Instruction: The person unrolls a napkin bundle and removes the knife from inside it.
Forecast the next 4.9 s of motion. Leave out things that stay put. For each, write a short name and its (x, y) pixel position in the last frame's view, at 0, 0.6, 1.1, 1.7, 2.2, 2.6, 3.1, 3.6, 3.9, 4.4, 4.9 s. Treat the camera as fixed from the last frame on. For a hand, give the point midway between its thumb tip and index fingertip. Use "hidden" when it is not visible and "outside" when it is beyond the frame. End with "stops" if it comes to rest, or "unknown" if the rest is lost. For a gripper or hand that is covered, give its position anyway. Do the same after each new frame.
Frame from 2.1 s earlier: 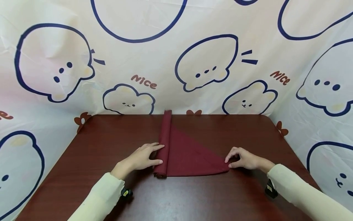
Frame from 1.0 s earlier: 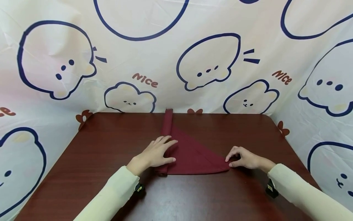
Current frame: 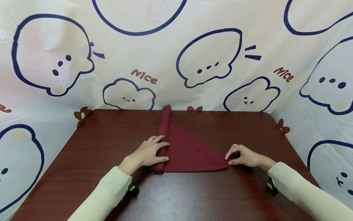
burgundy cloth napkin: (179, 149) (178, 148) (176, 148) (175, 147) (174, 147) (174, 147) (174, 148) (173, 148) (173, 148) stops
left hand: (165, 151) (162, 150) (155, 150) (150, 149) (151, 149) (156, 147) (161, 154) (158, 153) (154, 153) (146, 152) (140, 152)

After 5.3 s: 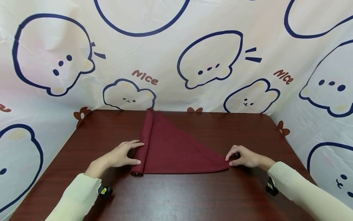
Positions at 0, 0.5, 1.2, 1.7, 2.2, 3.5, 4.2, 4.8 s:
left hand: (139, 153) (149, 136) (154, 153) (148, 155) (142, 154) (129, 152) (133, 152) (135, 158)

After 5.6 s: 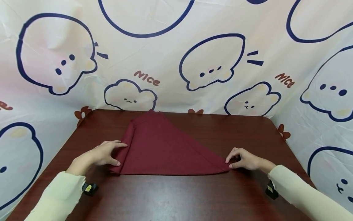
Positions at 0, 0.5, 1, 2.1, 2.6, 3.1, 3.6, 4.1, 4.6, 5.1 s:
copper table knife: hidden (133, 131) (134, 130) (133, 130) (134, 131) (133, 131) (131, 132) (128, 133) (125, 135) (122, 136)
left hand: (120, 156) (117, 155) (118, 155) (119, 152) (127, 155) (124, 158) (121, 158) (116, 156) (112, 155) (108, 154)

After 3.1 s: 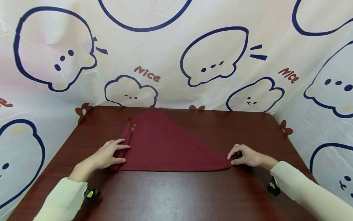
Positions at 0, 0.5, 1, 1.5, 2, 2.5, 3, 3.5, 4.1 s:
burgundy cloth napkin: (163, 145) (162, 145) (161, 145) (161, 145) (161, 144) (160, 144) (165, 144) (173, 144) (178, 144)
copper table knife: (133, 128) (132, 129) (129, 130) (126, 132) (123, 133) (123, 133) (129, 133) (138, 133) (144, 133)
left hand: (125, 155) (122, 155) (117, 153) (113, 152) (109, 151) (109, 151) (115, 152) (127, 152) (132, 152)
right hand: (226, 162) (226, 162) (226, 162) (226, 161) (226, 161) (225, 162) (233, 161) (244, 161) (249, 161)

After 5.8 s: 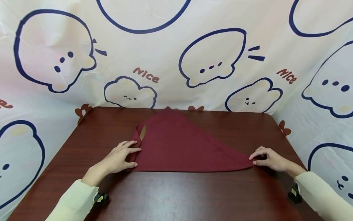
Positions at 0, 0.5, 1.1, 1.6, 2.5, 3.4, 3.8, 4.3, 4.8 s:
copper table knife: (142, 136) (138, 136) (132, 135) (130, 137) (129, 138) (129, 138) (126, 136) (120, 140) (118, 141)
left hand: (136, 157) (131, 156) (126, 155) (120, 154) (123, 153) (123, 156) (120, 154) (114, 153) (111, 155)

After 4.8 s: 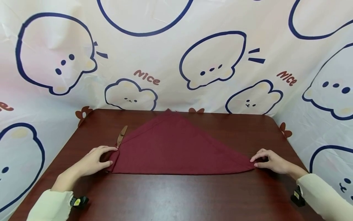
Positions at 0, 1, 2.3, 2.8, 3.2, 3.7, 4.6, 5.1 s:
copper table knife: (119, 143) (119, 142) (116, 145) (111, 146) stops
left hand: (112, 157) (117, 154) (112, 157) (106, 157) (103, 157) (103, 156) (107, 160) (105, 160)

